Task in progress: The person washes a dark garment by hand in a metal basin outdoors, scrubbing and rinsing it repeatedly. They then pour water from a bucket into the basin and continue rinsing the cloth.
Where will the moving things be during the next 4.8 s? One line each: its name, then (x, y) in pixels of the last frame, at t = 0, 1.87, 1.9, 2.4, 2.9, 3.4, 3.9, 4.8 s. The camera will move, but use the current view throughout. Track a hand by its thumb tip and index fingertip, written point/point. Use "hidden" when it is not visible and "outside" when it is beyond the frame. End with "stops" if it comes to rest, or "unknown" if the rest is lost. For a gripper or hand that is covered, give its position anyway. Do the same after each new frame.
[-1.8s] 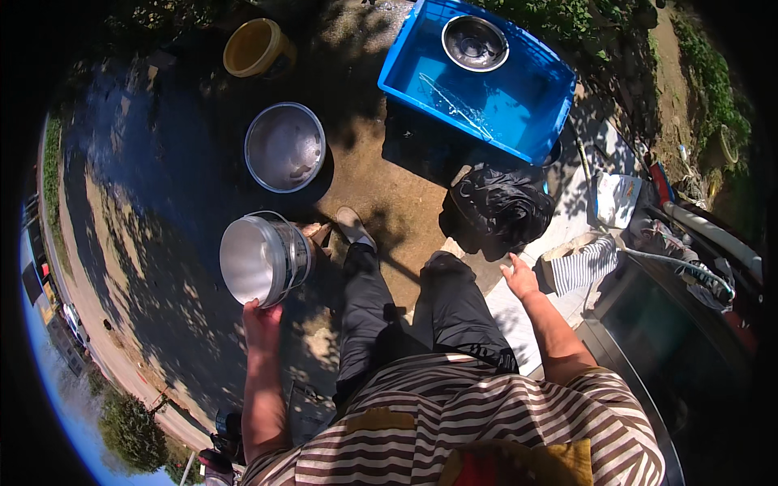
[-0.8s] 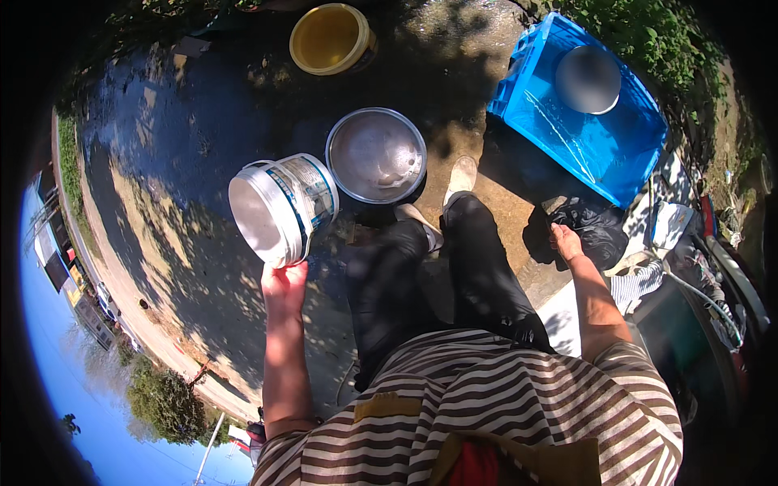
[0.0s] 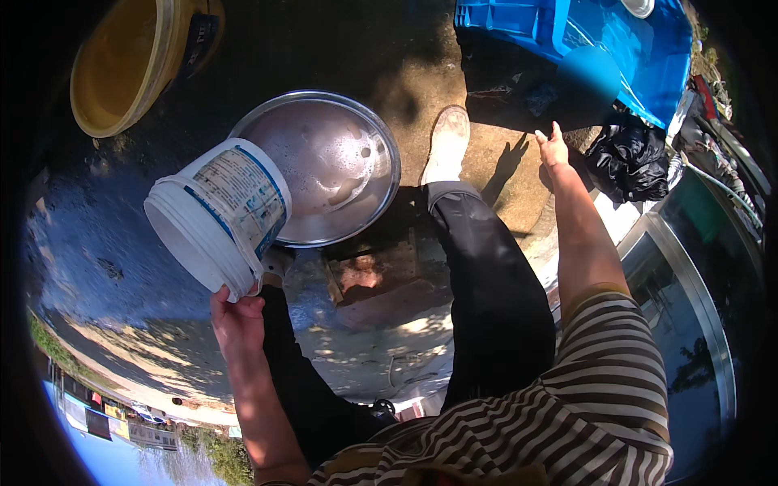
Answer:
white plastic bucket with blue label: (219, 219) (324, 323) (323, 322) (311, 266) (304, 253) (300, 247) (305, 243) (305, 242)
dark steel wool scrubber: (540, 97) hidden hidden hidden hidden hidden (290, 194) hidden
left hand: (218, 289)/(227, 272) (290, 349)/(258, 332) (293, 346)/(261, 328) (284, 277)/(257, 255) (271, 264)/(251, 245) (269, 257)/(249, 243) (272, 254)/(254, 239) (275, 253)/(258, 233)
right hand: (536, 132)/(550, 121) (293, 222)/(267, 206) (294, 218)/(270, 202) (285, 199)/(278, 191) (280, 214)/(277, 204) (279, 200)/(276, 192) (292, 196)/(294, 182) (287, 179)/(288, 167)

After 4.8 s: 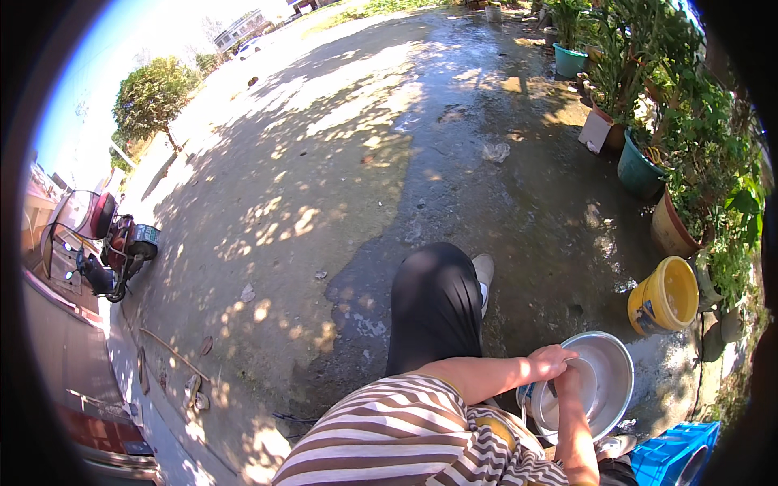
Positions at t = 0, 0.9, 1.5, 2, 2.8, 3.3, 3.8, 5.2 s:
white plastic bucket with blue label: (560, 390) (567, 381) (572, 382) (576, 376) (566, 384) stops
dark steel wool scrubber: hidden (561, 380) (566, 387) (586, 376) hidden hidden hidden (552, 409)
left hand: (561, 366)/(575, 356) (571, 358)/(590, 349) (575, 361)/(596, 354) (572, 359)/(593, 353) (562, 354)/(581, 346) (556, 353)/(572, 343) (557, 356)/(573, 347) (563, 359)/(580, 349)
right hand: (553, 373)/(554, 373) (553, 385)/(558, 385) (559, 390)/(562, 388) (569, 391)/(573, 388) (537, 377)/(537, 378) (534, 392)/(534, 390) (545, 377)/(547, 367) (546, 395)/(551, 393)

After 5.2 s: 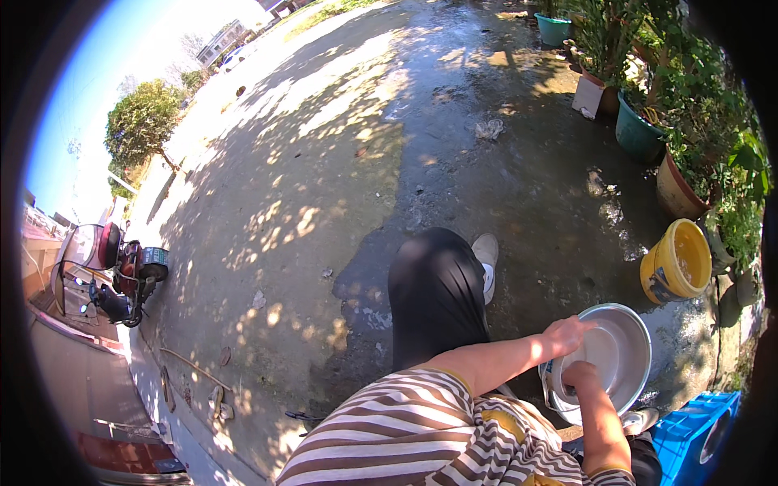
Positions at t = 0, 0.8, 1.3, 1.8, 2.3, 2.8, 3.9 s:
right hand: (563, 373)/(568, 371) (570, 378)/(574, 376) (564, 381)/(564, 379) (564, 378)/(565, 375) (568, 343)/(562, 350) (562, 358)/(556, 366) (559, 375)/(559, 378)

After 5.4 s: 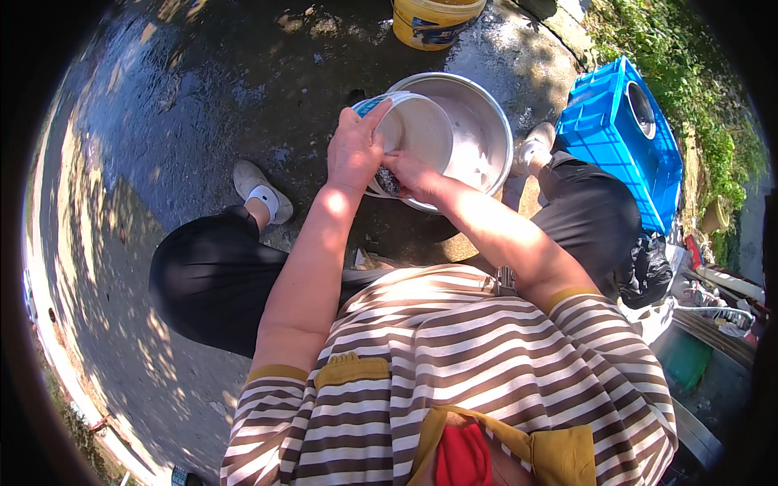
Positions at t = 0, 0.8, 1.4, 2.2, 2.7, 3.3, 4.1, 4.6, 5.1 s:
white plastic bucket with blue label: (401, 143) (387, 145) (396, 159) (390, 149) (378, 131) (375, 127) (409, 126) (381, 130) (380, 127)
dark steel wool scrubber: (388, 180) (405, 142) (361, 176) (359, 168) (357, 170) (370, 175) (385, 156) (407, 146) (378, 157)
left hand: (375, 137)/(387, 108) (348, 165)/(337, 140) (354, 168)/(362, 169) (365, 187)/(344, 148) (349, 161)/(326, 130) (354, 162)/(332, 129) (373, 151)/(355, 158) (351, 159)/(346, 141) (350, 156)/(338, 137)
right hand: (378, 160)/(375, 169) (408, 159)/(406, 153) (363, 184)/(359, 174) (363, 169)/(359, 160) (354, 180)/(344, 167) (385, 184)/(374, 176) (387, 179)/(383, 164) (405, 176)/(415, 152) (384, 168)/(383, 163)

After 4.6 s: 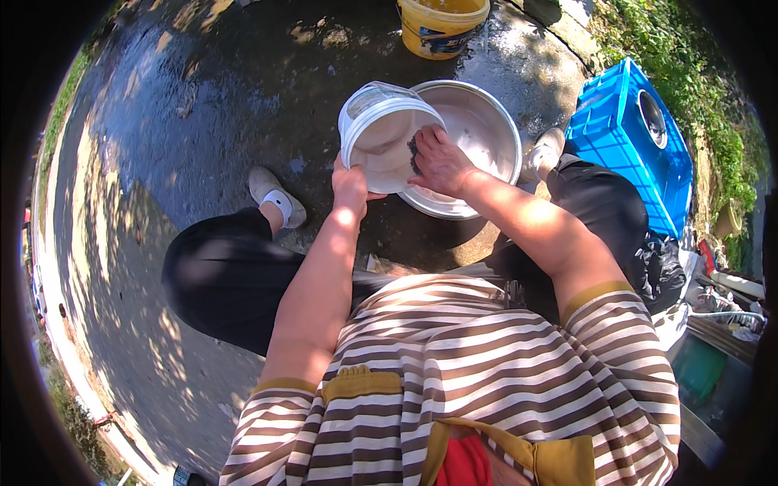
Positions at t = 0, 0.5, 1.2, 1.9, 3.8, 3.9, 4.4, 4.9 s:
white plastic bucket with blue label: (390, 136) (389, 134) (396, 135) (403, 129) (388, 153) (390, 153) (399, 169) (404, 159)
dark steel wool scrubber: (416, 152) (389, 163) (407, 130) (405, 141) hidden hidden (421, 198) (386, 190)
left hand: (362, 165)/(357, 147) (361, 162)/(349, 144) (363, 163)/(352, 144) (366, 152)/(353, 138) (355, 166)/(354, 158) (349, 158)/(337, 143) (355, 155)/(367, 128) (368, 147)/(382, 122)
right hand: (415, 182)/(424, 159) (394, 174)/(393, 169) (418, 154)/(419, 149) (404, 158)/(404, 153) (406, 155)/(405, 148) (408, 172)/(409, 162) (423, 199)/(424, 189) (383, 201)/(383, 206)

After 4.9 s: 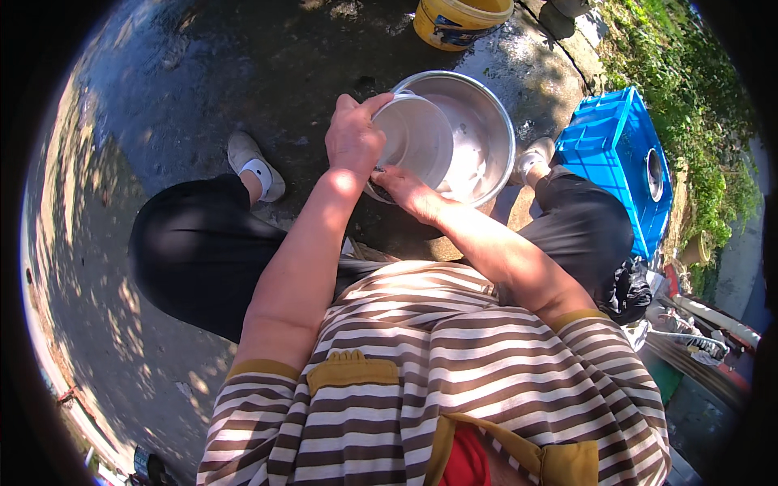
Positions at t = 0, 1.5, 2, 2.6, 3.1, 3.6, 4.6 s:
dark steel wool scrubber: (377, 174) (390, 132) (374, 169) (381, 173) (374, 170) (386, 152) (420, 105)
left hand: (368, 127)/(388, 103) (378, 128)/(408, 106) (368, 127)/(393, 101) (368, 127)/(394, 102) (366, 128)/(391, 102) (371, 129)/(394, 105) (362, 123)/(381, 96)
right hand: (374, 185)/(371, 191) (403, 153)/(400, 141) (376, 173)/(374, 164) (388, 182)/(386, 181) (381, 192)/(379, 193) (365, 180)/(360, 183) (421, 135)/(421, 112)

